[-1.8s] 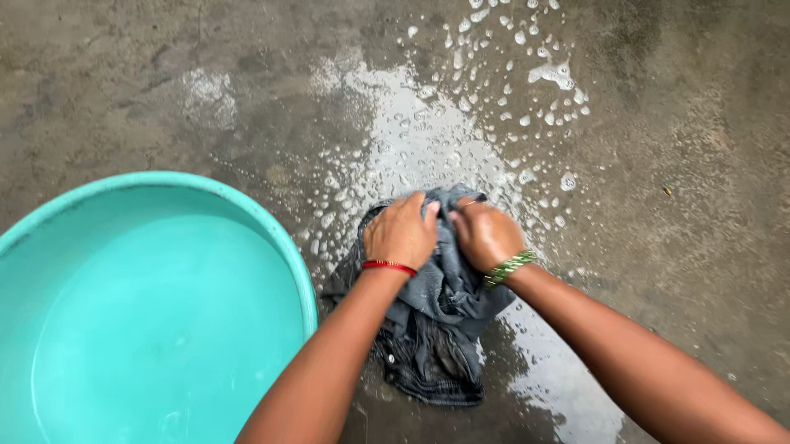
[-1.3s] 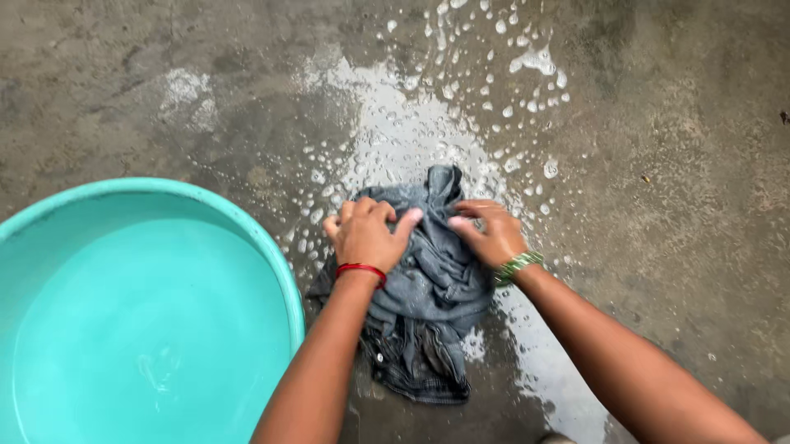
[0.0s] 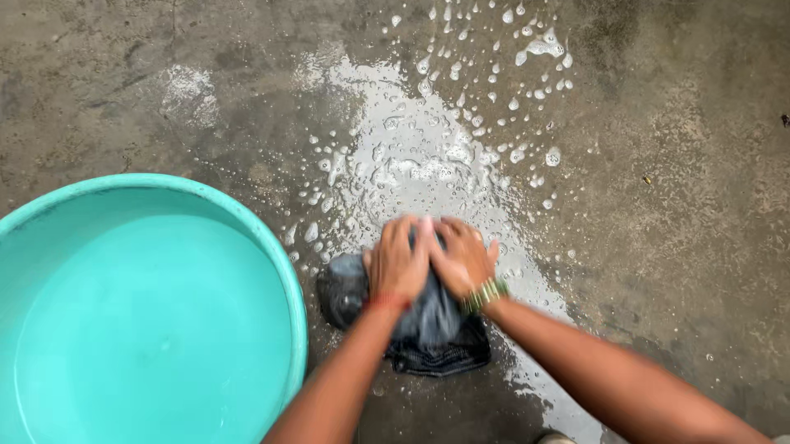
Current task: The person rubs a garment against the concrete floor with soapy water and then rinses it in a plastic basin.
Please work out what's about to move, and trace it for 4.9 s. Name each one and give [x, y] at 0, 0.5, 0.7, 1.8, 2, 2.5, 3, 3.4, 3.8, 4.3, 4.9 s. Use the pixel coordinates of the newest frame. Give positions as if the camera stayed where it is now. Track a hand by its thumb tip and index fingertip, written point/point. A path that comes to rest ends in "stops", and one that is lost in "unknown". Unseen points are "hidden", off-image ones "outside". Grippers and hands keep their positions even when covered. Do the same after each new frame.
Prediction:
dark grey denim garment: [417, 308] [418, 299] [418, 298] [424, 316] [418, 312] [429, 312] [451, 308] [445, 324] [415, 327] [430, 336] [416, 329]
left hand: [428, 238]/[413, 232] [417, 233]/[398, 223] [420, 243]/[407, 234] [449, 336]/[425, 298] [448, 329]/[427, 302] [423, 256]/[413, 254] [383, 265]/[414, 271] [450, 241]/[435, 215] [465, 250]/[455, 240] [411, 213]/[388, 192] [461, 274]/[438, 227]
right hand: [429, 244]/[440, 223] [418, 238]/[426, 220] [425, 243]/[430, 231] [448, 355]/[446, 302] [444, 333]/[439, 294] [434, 249]/[438, 253] [438, 190]/[443, 206] [437, 259]/[433, 174] [463, 225]/[432, 195] [441, 272]/[420, 237] [487, 228]/[459, 205]

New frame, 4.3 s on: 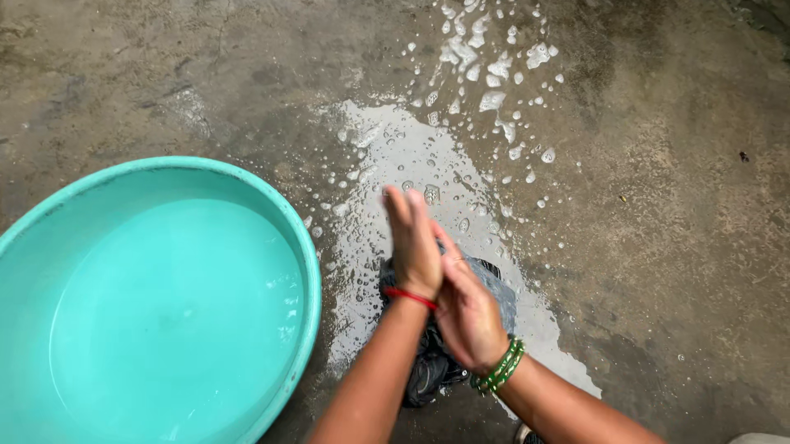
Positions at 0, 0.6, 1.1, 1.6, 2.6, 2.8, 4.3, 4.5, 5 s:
dark grey denim garment: [438, 323] [426, 316] [434, 300] [444, 292] [447, 315] [453, 309] [441, 327] [436, 312] [422, 321]
left hand: [426, 210]/[404, 196] [469, 259]/[448, 226] [447, 259]/[420, 224] [401, 232]/[387, 211] [456, 234]/[447, 204] [469, 243]/[447, 206] [201, 328]/[203, 329] [333, 252]/[334, 281] [486, 243]/[452, 212]
right hand: [451, 264]/[431, 236] [491, 228]/[466, 211] [476, 187]/[461, 190] [451, 240]/[455, 222] [435, 256]/[436, 243] [459, 220]/[457, 218] [419, 245]/[422, 222] [436, 219]/[436, 211] [481, 213]/[454, 200]

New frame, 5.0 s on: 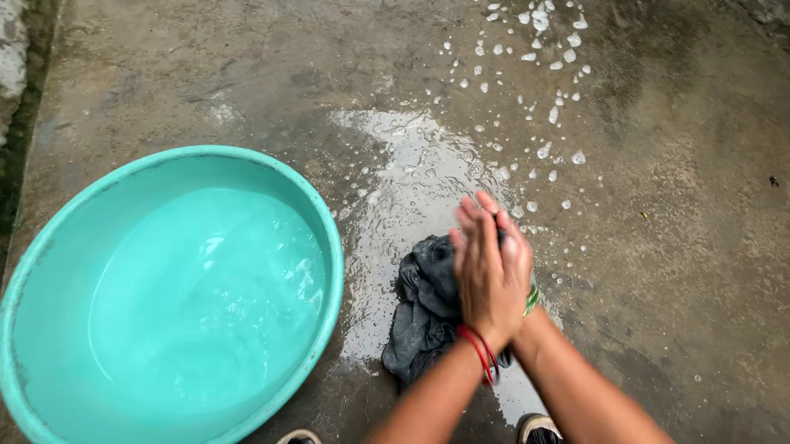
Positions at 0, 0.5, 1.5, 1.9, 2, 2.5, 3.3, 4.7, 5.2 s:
dark grey denim garment: [438, 308] [453, 322] [444, 306] [437, 309] [455, 324] [463, 321] [471, 311] [478, 308] [464, 298]
left hand: [507, 240]/[477, 210] [472, 182]/[441, 166] [516, 248]/[476, 217] [500, 236]/[464, 211] [467, 193]/[432, 180] [453, 184]/[415, 164] [438, 272]/[425, 247] [504, 262]/[491, 216] [448, 249]/[426, 205]
right hand: [504, 214]/[480, 201] [487, 233]/[474, 200] [519, 211]/[490, 192] [507, 214]/[477, 196] [492, 228]/[467, 203] [488, 224]/[468, 202] [613, 159]/[595, 188] [543, 198]/[515, 184] [498, 205]/[500, 202]

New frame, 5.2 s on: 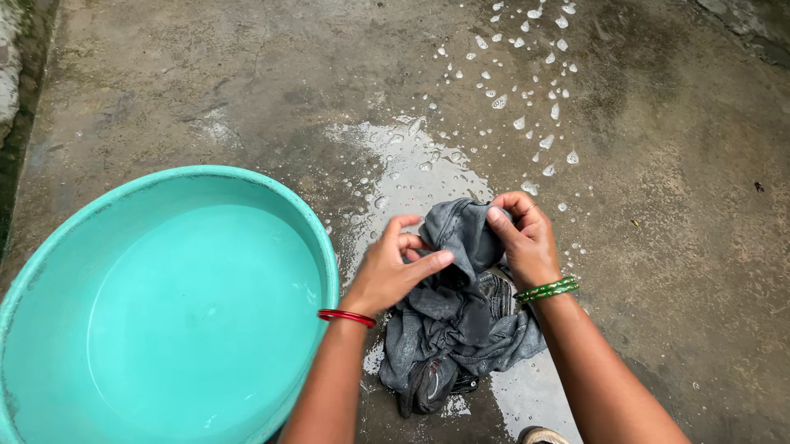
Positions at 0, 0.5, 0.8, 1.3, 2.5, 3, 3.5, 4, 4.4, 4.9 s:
dark grey denim garment: [459, 308] [456, 312] [463, 312] [466, 312] [481, 305] [453, 307] [449, 309] [481, 309] [478, 316] [481, 316]
left hand: [441, 260]/[417, 218] [433, 236]/[435, 196] [457, 258]/[427, 230] [459, 262]/[467, 218] [482, 216]/[449, 210] [502, 238]/[476, 208] [512, 219]/[484, 186] [473, 197]/[441, 175] [469, 204]/[444, 181] [470, 200]/[431, 178]
right hand: [487, 215]/[489, 212] [449, 279]/[451, 225] [487, 247]/[483, 211] [473, 263]/[466, 214] [500, 216]/[481, 223] [530, 210]/[490, 196] [524, 211]/[509, 178] [505, 237]/[482, 204] [497, 243]/[473, 218] [491, 234]/[461, 208]

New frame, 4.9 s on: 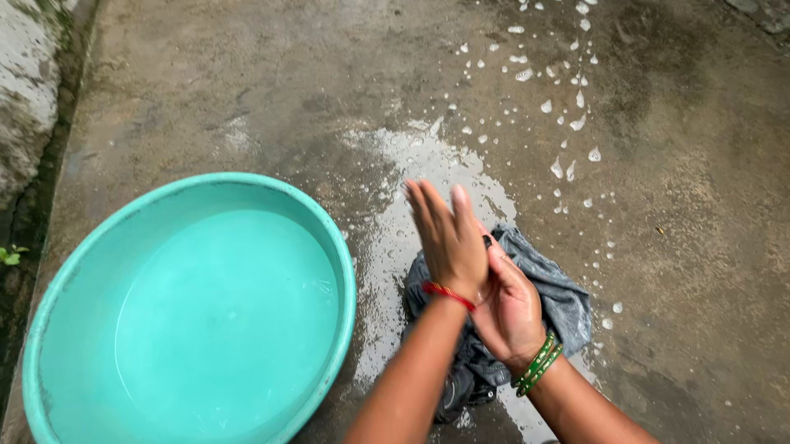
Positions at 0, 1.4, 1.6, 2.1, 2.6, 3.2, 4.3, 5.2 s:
dark grey denim garment: [488, 321] [469, 313] [483, 308] [467, 313] [466, 312] [485, 335] [486, 334] [473, 332]
left hand: [479, 204]/[440, 180] [540, 261]/[494, 220] [463, 181]/[422, 174] [498, 231]/[452, 210] [514, 237]/[465, 206] [460, 271]/[435, 229] [465, 338]/[412, 285] [464, 250]/[447, 234]
right hand: [500, 237]/[470, 212] [542, 207]/[499, 185] [500, 235]/[478, 207] [516, 210]/[469, 195] [527, 211]/[482, 192] [538, 198]/[525, 223] [488, 304]/[494, 264] [504, 255]/[507, 242]

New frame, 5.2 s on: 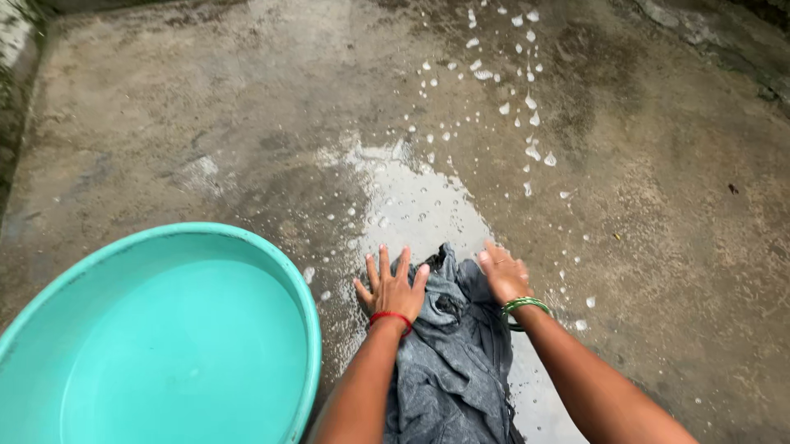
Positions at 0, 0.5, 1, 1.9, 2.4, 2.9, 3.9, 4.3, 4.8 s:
dark grey denim garment: [451, 352] [446, 378] [448, 382] [442, 396] [445, 405] [443, 401] [448, 411] [437, 406] [436, 399]
left hand: [426, 270]/[408, 255] [423, 284]/[408, 280] [419, 266]/[406, 267] [414, 272]/[402, 274] [415, 275]/[410, 277] [406, 265]/[400, 269] [420, 281]/[414, 287] [417, 289]/[410, 287] [421, 283]/[414, 283]
right hand: [470, 265]/[472, 250] [428, 288]/[436, 269] [432, 279]/[438, 263] [426, 289]/[428, 281] [427, 304]/[427, 290] [419, 278]/[422, 267] [432, 292]/[433, 283] [429, 299]/[431, 283] [433, 289]/[433, 281]

